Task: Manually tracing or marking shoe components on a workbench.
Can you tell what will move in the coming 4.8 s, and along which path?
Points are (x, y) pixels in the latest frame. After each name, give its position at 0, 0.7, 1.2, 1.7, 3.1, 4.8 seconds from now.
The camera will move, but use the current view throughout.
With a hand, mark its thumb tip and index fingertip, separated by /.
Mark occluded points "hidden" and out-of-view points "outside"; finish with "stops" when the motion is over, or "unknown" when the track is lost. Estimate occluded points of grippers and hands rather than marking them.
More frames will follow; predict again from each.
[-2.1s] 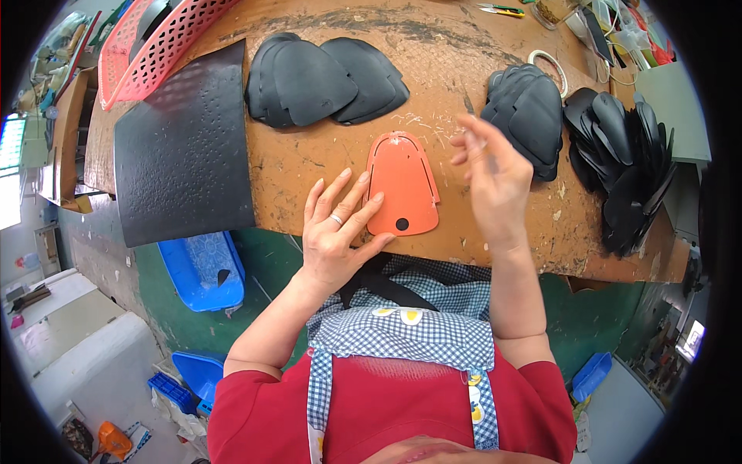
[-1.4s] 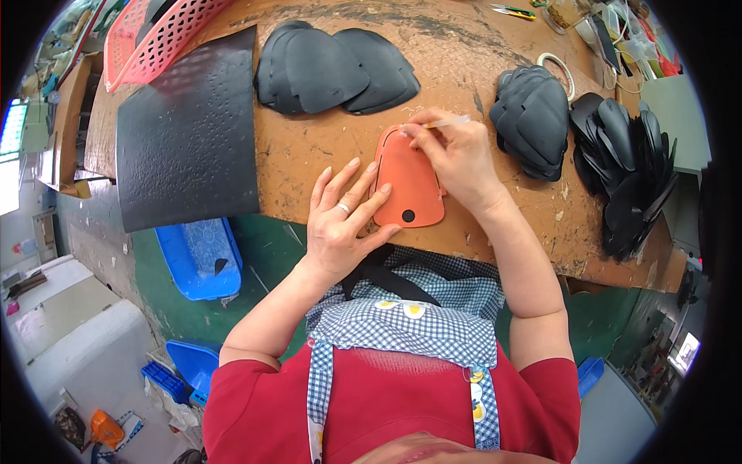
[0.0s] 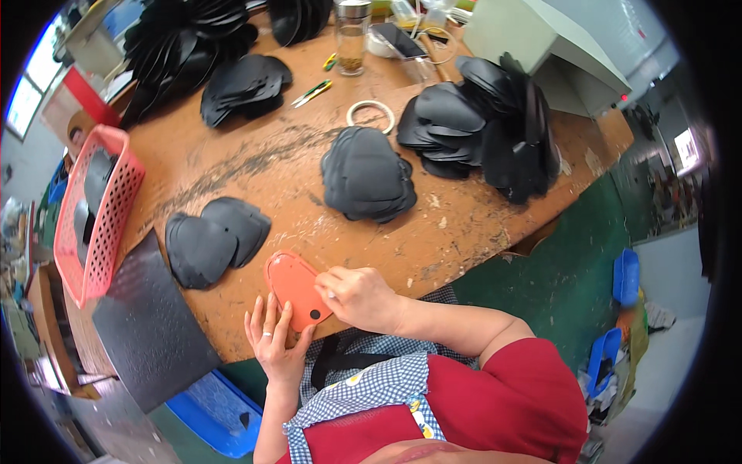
orange plastic template: (297, 288) (298, 257) (379, 184) (324, 277) (320, 284) (321, 282)
silver marking pen: (333, 295) (329, 264) (426, 195) (371, 258) (316, 240) (319, 239)
black leather shoe piece: (204, 248) (204, 241) (201, 238) (294, 288) hidden hidden
black leather shoe piece: (314, 314) (341, 245) (364, 185) stops
left hand: (309, 327)/(290, 305) (212, 253)/(180, 252) (205, 253)/(184, 253) (300, 305)/(276, 291) (334, 321)/(309, 296) (337, 322)/(312, 297)
right hand: (321, 289)/(322, 282) (316, 263)/(321, 240) (407, 180)/(407, 176) (348, 260)/(343, 248) (294, 259)/(297, 253) (299, 251)/(304, 250)

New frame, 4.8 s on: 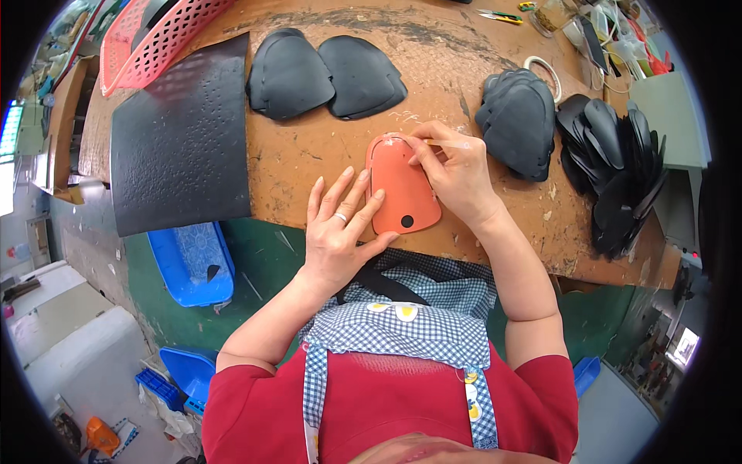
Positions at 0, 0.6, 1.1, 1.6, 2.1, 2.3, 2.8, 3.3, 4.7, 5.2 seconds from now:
orange plastic template: (402, 186) (389, 183) (522, 128) (509, 145) stops
silver marking pen: (438, 143) (442, 156) (556, 127) (561, 48) (557, 12) (547, 20) (546, 17) (550, 16) hidden hidden
silver marking pen: hidden hidden hidden hidden hidden hidden hidden hidden outside (608, 42)
left hand: (387, 236)/(385, 195) (377, 226)/(371, 189) (361, 182)/(354, 144) (386, 195)/(399, 160) (361, 216)/(374, 182) (356, 223)/(368, 188) (349, 227)/(358, 193) (344, 226)/(355, 192) (355, 238)/(365, 206) (370, 209)/(382, 173)
right hand: (410, 140)/(413, 143) (409, 175)/(427, 163) (523, 117)/(537, 114) (616, 55)/(613, 49) (560, 30)/(556, 27) (550, 35)/(548, 34) (547, 33)/(546, 33) (546, 27)/(548, 29) outside (589, 20)/(591, 13)

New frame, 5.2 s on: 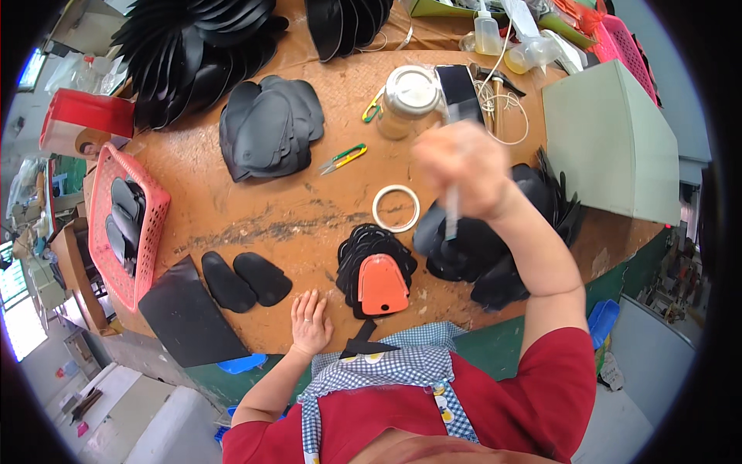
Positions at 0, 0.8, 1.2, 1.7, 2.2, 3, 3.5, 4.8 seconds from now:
orange plastic template: (381, 284) (381, 284) (381, 284) (388, 252) (398, 247) (318, 323) stops
silver marking pen: (452, 191) (451, 201) (354, 304) (433, 249) (436, 254) (341, 314) (332, 309) (324, 305)
black leather shoe piece: (228, 283) (228, 283) (228, 283) (227, 264) (231, 288) (294, 326) hidden hidden
left hand: (326, 318)/(323, 298) (329, 302)/(323, 286) (317, 295)/(315, 289) (232, 262)/(200, 260) (218, 283)/(199, 285) (304, 329)/(286, 320) (326, 341)/(307, 327) (325, 338)/(307, 326)
right hand: (430, 158)/(428, 155) (424, 203)/(429, 192) (345, 304)/(346, 303) (381, 263)/(414, 239) (403, 250)/(423, 239) (325, 318)/(323, 304) (318, 313)/(314, 303) (311, 313)/(305, 306)

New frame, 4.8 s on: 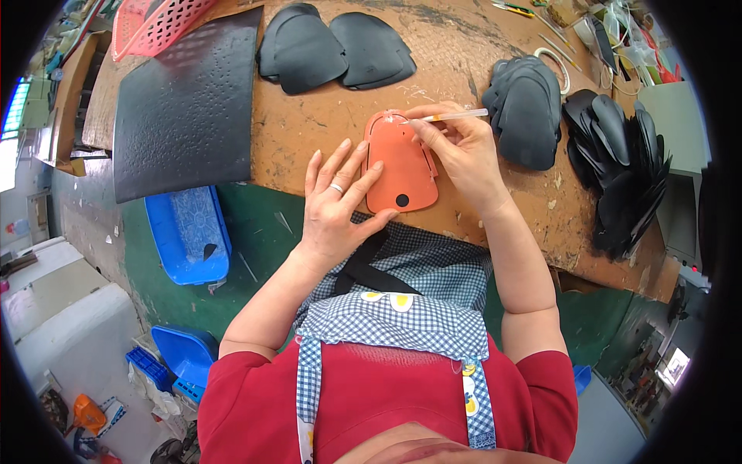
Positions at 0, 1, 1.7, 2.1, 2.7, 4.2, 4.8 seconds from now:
orange plastic template: (399, 164) (399, 162) (400, 162) (397, 161) (559, 128) (429, 140) (426, 140)
silver marking pen: (450, 116) (381, 148) (459, 154) (446, 135) (595, 162) (471, 180) (466, 182)
black leather shoe piece: (310, 55) (310, 55) (310, 55) (310, 55) (310, 45) (342, 62) (342, 62)
stack of black leather pieces: outside outside outside outside outside outside (293, 27)
left hand: (385, 210)/(381, 165) (389, 212)/(384, 169) (387, 212)/(387, 167) (377, 187)/(374, 151) (299, 51)/(270, 41) outside outside
right hand: (417, 125)/(411, 113) (376, 158)/(376, 151) (433, 153)/(432, 151) (418, 165)/(433, 137) (586, 126)/(584, 123) (453, 152)/(458, 141) (447, 157)/(455, 143)

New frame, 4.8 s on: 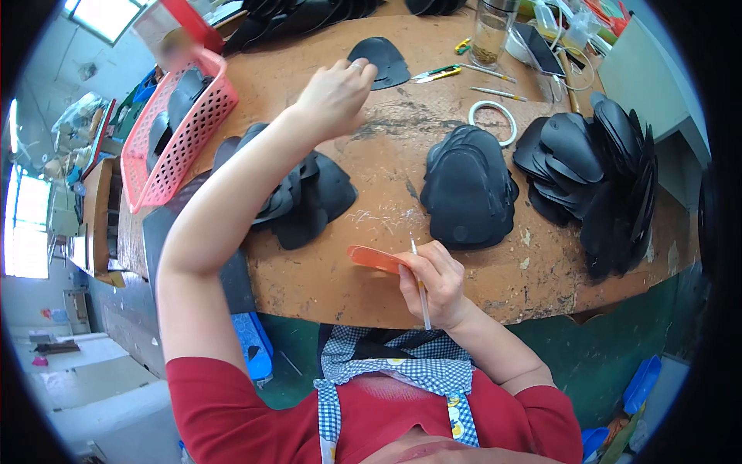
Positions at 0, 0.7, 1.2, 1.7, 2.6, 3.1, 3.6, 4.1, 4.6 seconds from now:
orange plastic template: (380, 260) (409, 227) (541, 211) (540, 208) (541, 202) (526, 206) (481, 220) (488, 220) (518, 199)
silver marking pen: (421, 285) (451, 260) (548, 272) (544, 272) (550, 261) (539, 262) (509, 259) (516, 265) (547, 255)
black leather shoe piece: (468, 200) (468, 200) (469, 167) hidden hidden hidden hidden hidden hidden
stack of black leather pieces: (468, 188) (468, 188) (468, 175) (480, 160) (150, 151) (153, 139) stops
black leather shoe piece: (381, 63) (381, 63) (381, 63) (381, 63) (381, 63) (381, 63) (381, 63) (386, 52) (393, 82)
left hand: (349, 108)/(361, 77) (358, 99)/(364, 92) (466, 169)/(420, 148) (485, 157)/(434, 115) (144, 145)/(132, 161) (103, 267)/(94, 269) (355, 65)/(333, 58) (376, 68)/(354, 58) (370, 90)/(359, 85)
right hand: (403, 268)/(402, 258) (439, 238)/(442, 236) (552, 229)/(543, 222) (547, 231)/(543, 226) (551, 221)/(546, 221) (538, 221)/(533, 216) (500, 233)/(500, 230) (506, 234)/(506, 232) (535, 215)/(536, 206)

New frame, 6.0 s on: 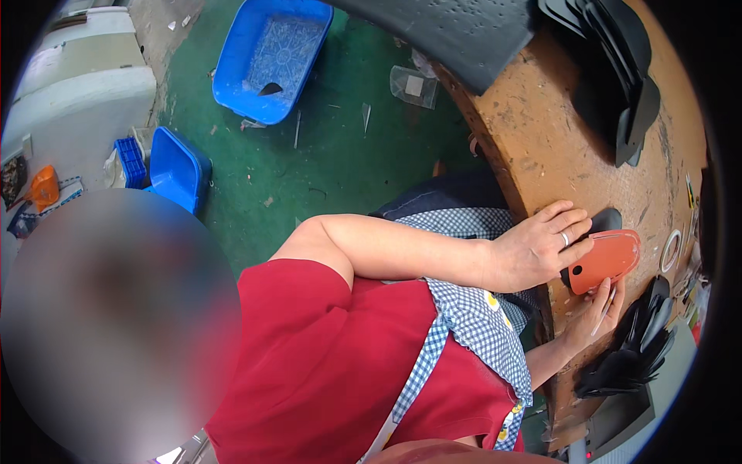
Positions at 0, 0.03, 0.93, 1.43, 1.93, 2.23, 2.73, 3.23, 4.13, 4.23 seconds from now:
orange plastic template: (603, 260) (603, 258) (576, 251) (590, 258) (576, 233) stops
silver marking pen: (604, 309) (605, 307) (581, 295) (591, 299) (580, 268) (583, 267) (581, 263) (620, 301) (631, 245) (611, 243)
black leather shoe piece: (601, 226) (601, 225) (591, 215) (582, 229) hidden hidden hidden hidden hidden hidden
left hand: (556, 274)/(584, 242) (557, 272)/(584, 242) (525, 257)/(579, 232) (527, 242)/(589, 190) (526, 251)/(573, 230) (532, 251)/(574, 232) (533, 248)/(572, 230) (534, 244)/(574, 228) (536, 250)/(572, 235) (536, 249)/(571, 234)
right hand: (603, 280)/(609, 269) (606, 278)/(613, 267) (587, 273)/(603, 261) (601, 281)/(613, 271) (588, 250)/(603, 241) (591, 249)/(604, 239) (589, 249)/(605, 238) (627, 270)/(633, 254) (616, 223)/(614, 221) (596, 230)/(596, 226)

